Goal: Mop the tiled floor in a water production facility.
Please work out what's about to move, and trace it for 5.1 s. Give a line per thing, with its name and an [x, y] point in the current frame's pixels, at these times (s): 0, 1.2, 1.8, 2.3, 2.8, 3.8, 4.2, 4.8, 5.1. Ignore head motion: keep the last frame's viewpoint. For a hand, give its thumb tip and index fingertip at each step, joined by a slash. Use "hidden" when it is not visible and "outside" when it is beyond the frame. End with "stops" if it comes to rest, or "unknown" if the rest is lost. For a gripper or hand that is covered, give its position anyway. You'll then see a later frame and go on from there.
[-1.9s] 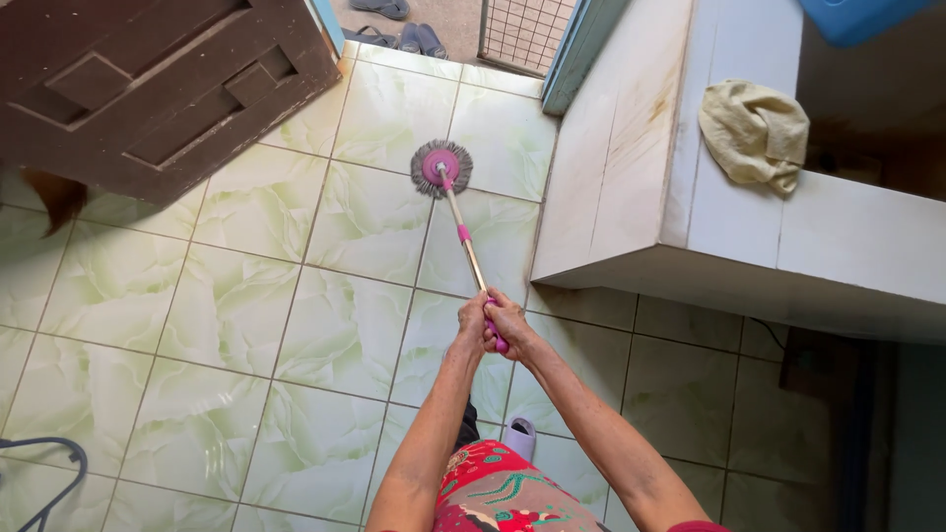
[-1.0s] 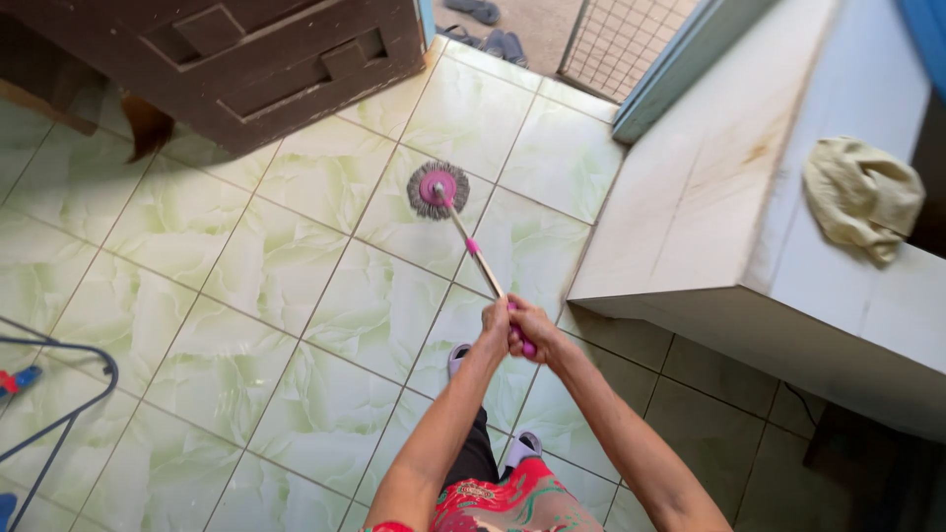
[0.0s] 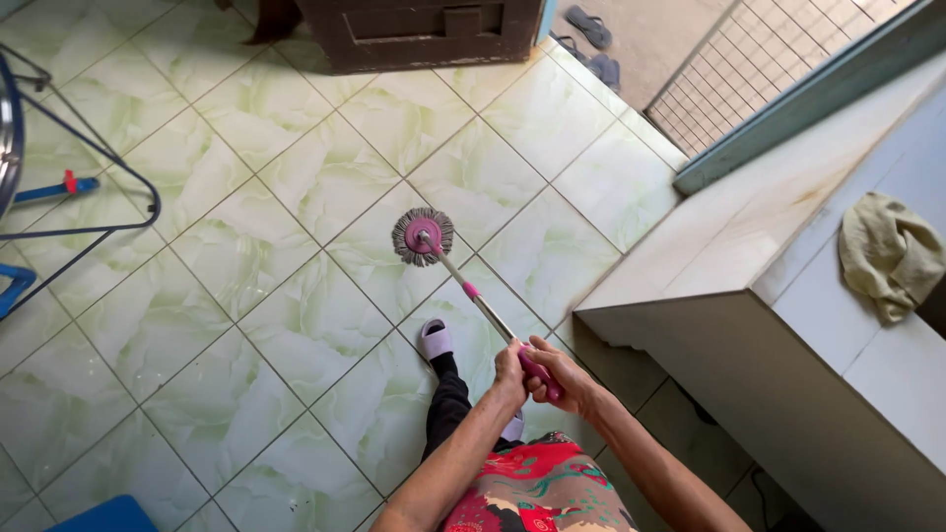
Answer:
pink spin mop with metal handle: [470, 291] [373, 211] [341, 169] [320, 152] [332, 242] [304, 282] [266, 256] [156, 237] [113, 214]
left hand: [512, 337]/[527, 349] [414, 250]/[425, 255] [382, 196]/[392, 212] [357, 190]/[358, 185] [378, 279]/[378, 270] [346, 295]/[348, 304] [312, 270]/[313, 280] [215, 254]/[214, 264] [172, 233]/[171, 242]
right hand: [528, 351]/[529, 338] [408, 253]/[408, 241] [381, 211]/[375, 209] [357, 196]/[355, 185] [378, 285]/[376, 268] [343, 309]/[336, 309] [305, 278]/[301, 280] [211, 261]/[201, 262] [173, 243]/[164, 242]

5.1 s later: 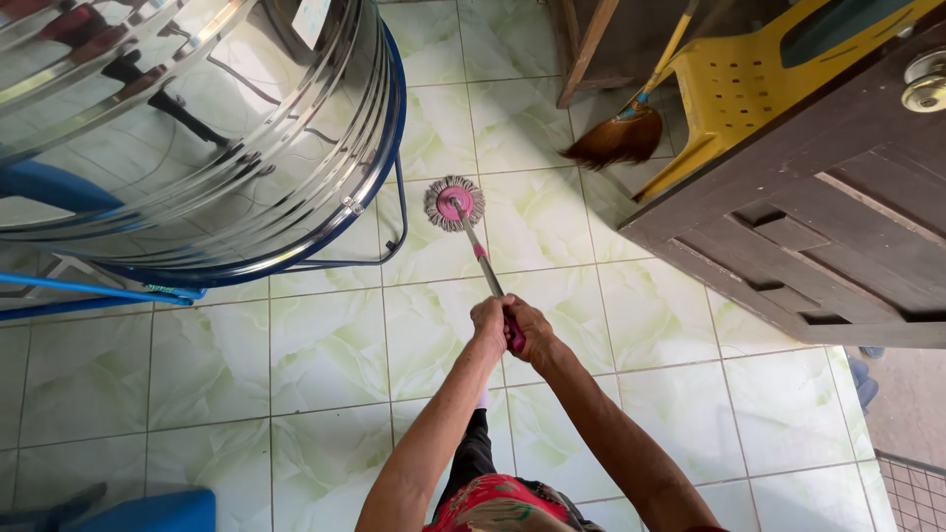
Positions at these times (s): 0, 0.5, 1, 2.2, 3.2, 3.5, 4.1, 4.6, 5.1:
pink spin mop with metal handle: [479, 251] [487, 245] [531, 346] [481, 337] [438, 464] [405, 437] [403, 310] [450, 410] outside
left hand: [510, 297]/[505, 304] [517, 301]/[499, 290] [573, 398]/[581, 410] [502, 383]/[511, 394] [471, 528]/[479, 529] [433, 503]/[439, 511] [421, 364]/[422, 373] [461, 484]/[458, 490] outside
right hand: [504, 304]/[499, 300] [512, 303]/[503, 294] [582, 419]/[571, 396] [499, 413]/[496, 401] outside/[469, 529] [436, 530]/[436, 500] [415, 385]/[412, 373] [458, 516]/[456, 500] outside

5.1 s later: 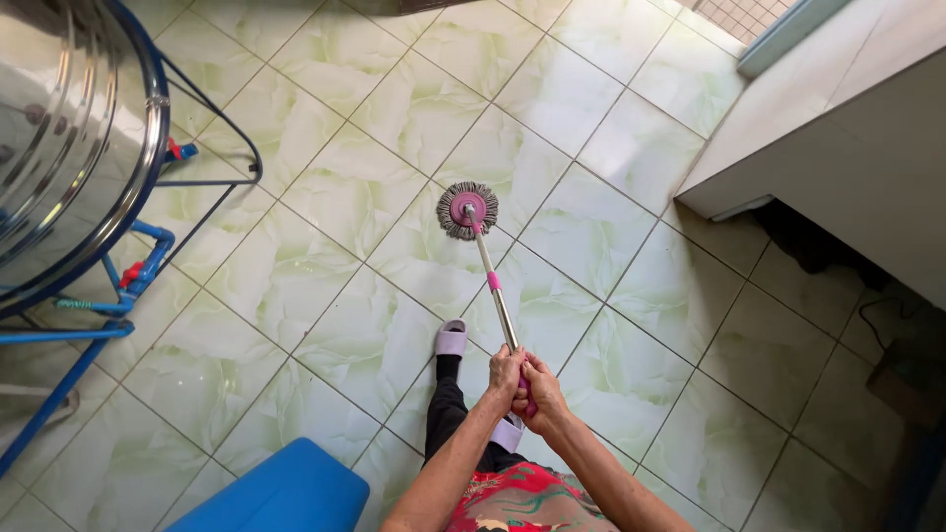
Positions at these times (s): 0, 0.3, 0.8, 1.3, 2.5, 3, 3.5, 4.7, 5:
pink spin mop with metal handle: [492, 281] [499, 223] [497, 185] [551, 288] [621, 186] [604, 223] [624, 219] [633, 275] [661, 254]
left hand: [519, 345]/[522, 356] [518, 283]/[518, 295] [514, 242]/[509, 255] [545, 350]/[542, 362] [604, 238]/[601, 245] [572, 285]/[573, 276] [600, 279]/[597, 274] [620, 325]/[612, 331] [644, 300]/[640, 304]
right hand: [526, 362]/[521, 354] [524, 294]/[518, 287] [516, 250]/[511, 244] [545, 366]/[543, 360] [602, 248]/[602, 243] [571, 290]/[572, 282] [601, 283]/[601, 276] [612, 335]/[614, 327] [639, 306]/[640, 302]

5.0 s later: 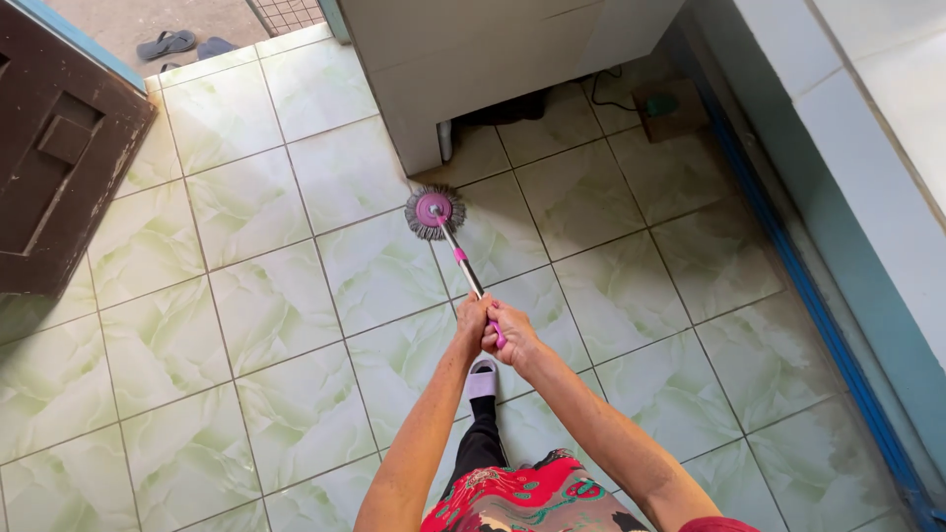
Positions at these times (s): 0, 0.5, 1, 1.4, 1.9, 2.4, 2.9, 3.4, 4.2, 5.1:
pink spin mop with metal handle: [460, 256] [469, 203] [571, 185] [565, 194] [507, 257] [469, 260] [467, 215] [475, 174] [543, 167] [578, 63]
left hand: [487, 294]/[489, 298] [500, 248]/[498, 252] [577, 242]/[573, 241] [575, 263]/[571, 273] [506, 311]/[498, 303] [485, 308]/[488, 310] [488, 263]/[483, 262] [488, 220]/[485, 221] [548, 226]/[540, 227] [574, 118]/[562, 118]
right hand: [488, 305]/[485, 303] [499, 256]/[498, 253] [572, 250]/[570, 243] [577, 265]/[568, 261] [508, 315]/[502, 315] [487, 320]/[478, 313] [489, 266]/[479, 260] [487, 217]/[480, 214] [549, 227]/[543, 217] [577, 115]/[572, 112]

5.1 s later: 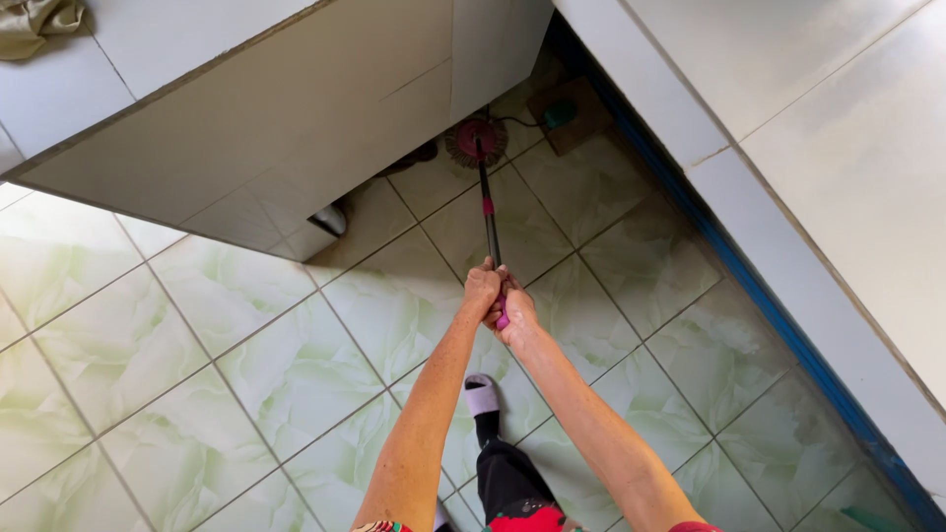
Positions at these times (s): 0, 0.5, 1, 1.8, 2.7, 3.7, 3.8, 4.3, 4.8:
pink spin mop with metal handle: [488, 207] [488, 272] [458, 220] [575, 387] [610, 348] [628, 214] [626, 190] [585, 190] [595, 192]
left hand: [502, 266]/[488, 258] [502, 351]/[488, 335] [472, 285]/[460, 277] [557, 464]/[550, 446] [586, 412]/[587, 408] [620, 292]/[616, 265] [618, 266]/[611, 241] [578, 271]/[575, 256] [587, 271]/[580, 248]
right hand: [505, 273]/[498, 271] [503, 358]/[497, 346] [474, 293]/[467, 285] [559, 488]/[555, 470] [578, 383]/[571, 398] [603, 264]/[599, 270] [603, 241]/[600, 246] [566, 252]/[564, 253] [575, 241]/[572, 250]

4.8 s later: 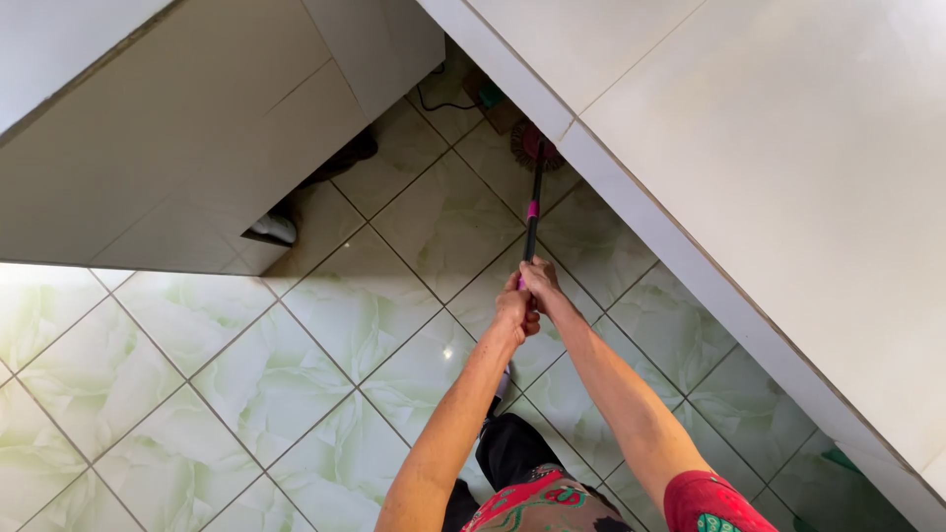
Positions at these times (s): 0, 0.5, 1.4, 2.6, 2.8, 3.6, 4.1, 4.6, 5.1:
pink spin mop with metal handle: [532, 211] [506, 326] [398, 465] outside outside outside outside outside outside
left hand: [527, 296]/[522, 271] [513, 424]/[505, 396] outside/[438, 520] [372, 499]/[376, 490] [376, 522]/[376, 513] outside/[507, 521] outside outside outside
right hand: [521, 261]/[520, 270] [507, 382]/[511, 384] [436, 503]/[443, 504] outside outside outside outside outside outside

